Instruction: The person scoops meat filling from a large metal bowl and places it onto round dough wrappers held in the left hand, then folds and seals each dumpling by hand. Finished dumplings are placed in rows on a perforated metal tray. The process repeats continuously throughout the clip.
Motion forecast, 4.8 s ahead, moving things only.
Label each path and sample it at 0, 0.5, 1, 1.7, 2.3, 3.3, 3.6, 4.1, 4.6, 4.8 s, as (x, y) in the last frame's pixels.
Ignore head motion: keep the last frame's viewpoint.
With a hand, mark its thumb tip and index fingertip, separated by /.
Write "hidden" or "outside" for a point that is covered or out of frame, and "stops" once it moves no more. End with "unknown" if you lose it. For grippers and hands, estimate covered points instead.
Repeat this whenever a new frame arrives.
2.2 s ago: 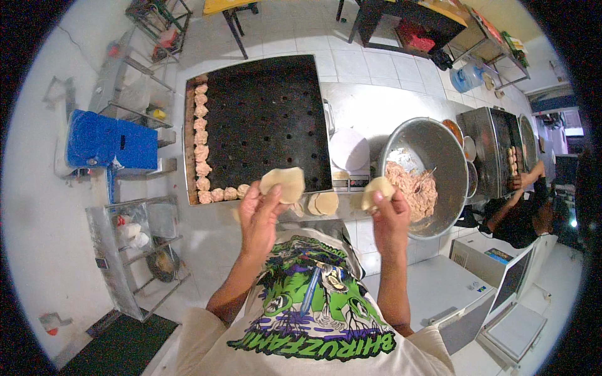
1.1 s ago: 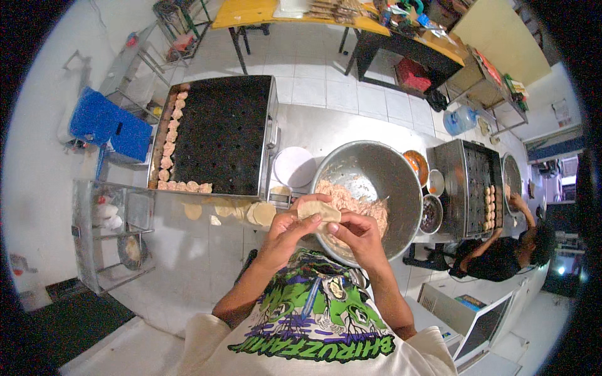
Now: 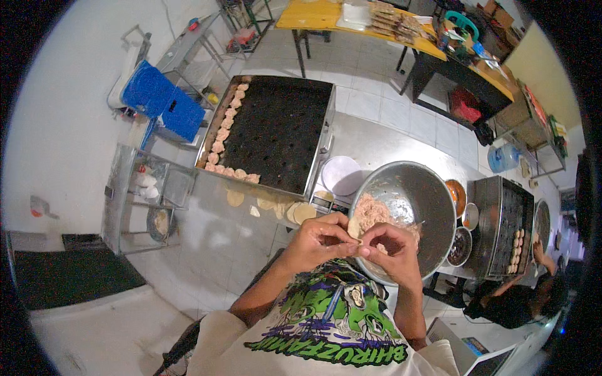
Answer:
round dough wrapper / dumpling: (355, 228) (355, 231) (359, 228) (367, 245) (351, 251) (338, 232) (275, 224) (278, 236) (257, 232) (252, 228)
round dough wrapper: hidden hidden hidden hidden hidden (360, 231) (357, 239) (298, 222) (318, 216) (303, 213)
left hand: (352, 250)/(355, 244) (346, 251)/(352, 245) (350, 246)/(353, 240) (357, 254)/(360, 248) (342, 248)/(348, 242) (328, 223)/(336, 214) (258, 226)/(267, 218) (263, 234)/(269, 226) (242, 231)/(250, 223) (233, 228)/(246, 217)
right hand: (360, 250)/(363, 243) (361, 249)/(362, 244) (365, 246)/(367, 240) (367, 258)/(368, 253) (358, 254)/(360, 247) (358, 234)/(362, 233) (359, 227)/(360, 225) (300, 233)/(300, 213) (330, 212)/(325, 209) (323, 224)/(331, 206)

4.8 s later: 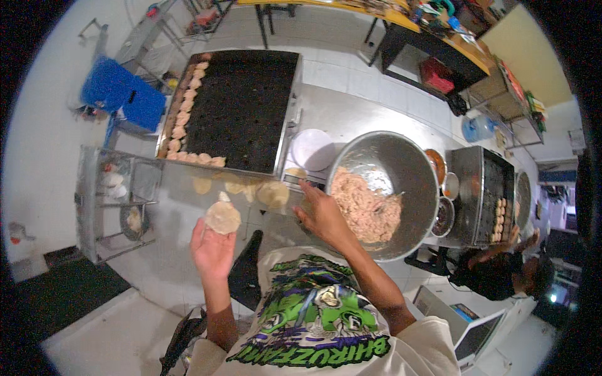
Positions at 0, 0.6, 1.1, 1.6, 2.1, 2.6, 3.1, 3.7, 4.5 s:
round dough wrapper / dumpling: (223, 217) (320, 227) (330, 226) (331, 225) (332, 224) (323, 218) (328, 212) (328, 233) (340, 220)
metal fork: (398, 196) (387, 200) hidden hidden hidden (380, 209) (393, 206) (367, 229) (380, 221)
left hand: (202, 219)/(215, 206) (311, 217)/(323, 218) (329, 216)/(341, 216) (331, 213)/(342, 213) (332, 213)/(343, 215) (310, 202)/(333, 205) (313, 200)/(332, 193) (360, 262)/(358, 233) (366, 248)/(365, 218)
right hand: (299, 205)/(306, 184) (386, 213)/(391, 207) (392, 210)/(393, 206) (349, 179)/(354, 178) (356, 190)/(366, 191) (388, 210)/(391, 215) (394, 210)/(403, 216) (386, 238)/(385, 226) (403, 230)/(402, 218)

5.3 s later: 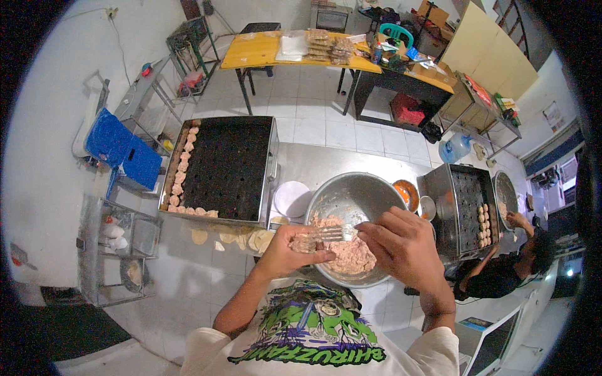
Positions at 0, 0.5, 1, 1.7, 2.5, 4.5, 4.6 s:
round dough wrapper / dumpling: (303, 243) (311, 243) (311, 256) (322, 246) (319, 247) (223, 215) (223, 215)
metal fork: (340, 232) (346, 229) (336, 260) (364, 243) (343, 248) (365, 244) (365, 244)
left hand: (332, 260)/(325, 239) (335, 254)/(326, 245) (322, 266)/(317, 256) (330, 261)/(323, 232) (339, 259)/(335, 246) (219, 208)/(221, 202) (219, 209)/(221, 203)
right hand: (369, 240)/(365, 228) (371, 246)/(375, 241) (346, 263)/(347, 265) (370, 246)/(371, 251) (357, 256)/(355, 248) (244, 207)/(247, 203) (253, 210)/(256, 207)

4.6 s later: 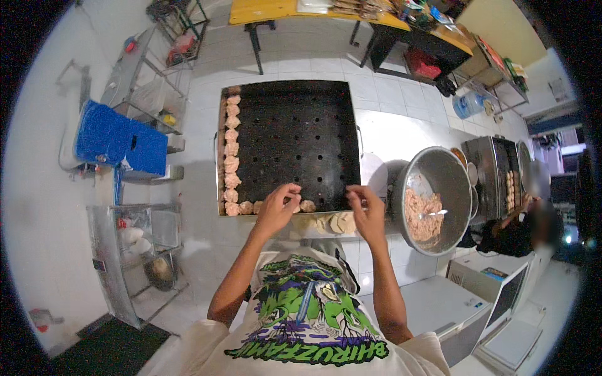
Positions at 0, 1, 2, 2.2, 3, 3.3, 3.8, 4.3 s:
round dough wrapper / dumpling: hidden (380, 218) (393, 221) (416, 221) (447, 209) (448, 211) (451, 211) (450, 222)
left hand: (299, 196)/(297, 187) (300, 197)/(299, 190) (389, 242)/(391, 232) (406, 239)/(409, 232) (447, 231)/(445, 222) (446, 231)/(444, 223) (447, 228)/(444, 220) (450, 234)/(444, 228)
right hand: (349, 195)/(348, 190) (377, 219)/(383, 219) (395, 241)/(401, 230) (418, 240)/(421, 230) (448, 225)/(451, 218) (451, 226)/(454, 221) stops

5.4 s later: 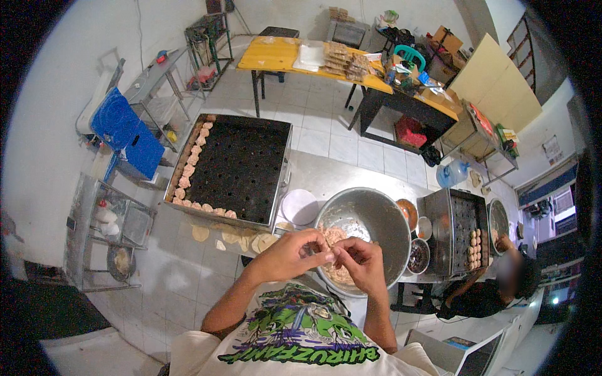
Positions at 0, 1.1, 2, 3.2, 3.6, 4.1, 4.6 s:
round dough wrapper / dumpling: (328, 246) (294, 246) (313, 262) (311, 262) (309, 263) (324, 238) (322, 229)
metal fork: hidden (356, 263) hidden (335, 231) (343, 240) (345, 246) (359, 243)
left hand: (328, 259)/(323, 252) (284, 247)/(293, 237) (309, 251)/(321, 255) (310, 251)/(321, 255) (308, 252)/(319, 255) (315, 223)/(333, 229) (306, 214)/(328, 218)
right hand: (335, 251)/(334, 250) (362, 267)/(366, 266) (364, 270)/(369, 270) (336, 231)/(343, 232) (348, 239)/(351, 246) (354, 248)/(359, 256) (373, 251)/(373, 251)

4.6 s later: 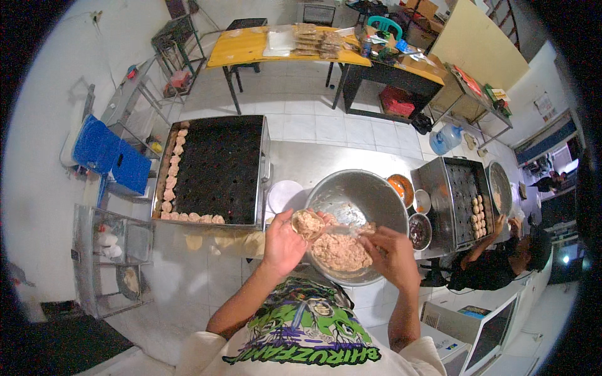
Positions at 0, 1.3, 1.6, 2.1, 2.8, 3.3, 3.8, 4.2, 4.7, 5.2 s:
round dough wrapper / dumpling: (307, 223) (311, 244) (308, 250) (301, 268) (303, 266) (306, 263) (309, 261) (309, 263) (310, 261) (313, 249)
metal fork: (350, 231) (344, 242) (335, 259) (334, 267) (334, 264) (338, 253) (334, 253) (330, 270) (386, 249) (343, 255)
left hand: (287, 210)/(312, 210) (317, 276)/(322, 224) (336, 274)/(330, 248) (330, 287)/(328, 257) (323, 289)/(327, 260) (329, 279)/(322, 263) (325, 276)/(323, 259) (319, 275)/(314, 263) (318, 280)/(315, 252) (334, 260)/(329, 239)
right hand: (363, 240)/(365, 239) (356, 250)/(353, 243) (352, 266)/(350, 258) (356, 273)/(354, 264) (362, 276)/(356, 266) (370, 269)/(378, 267) (362, 268)/(368, 264) (350, 283)/(353, 279) (388, 248)/(392, 250) (363, 266)/(364, 262)

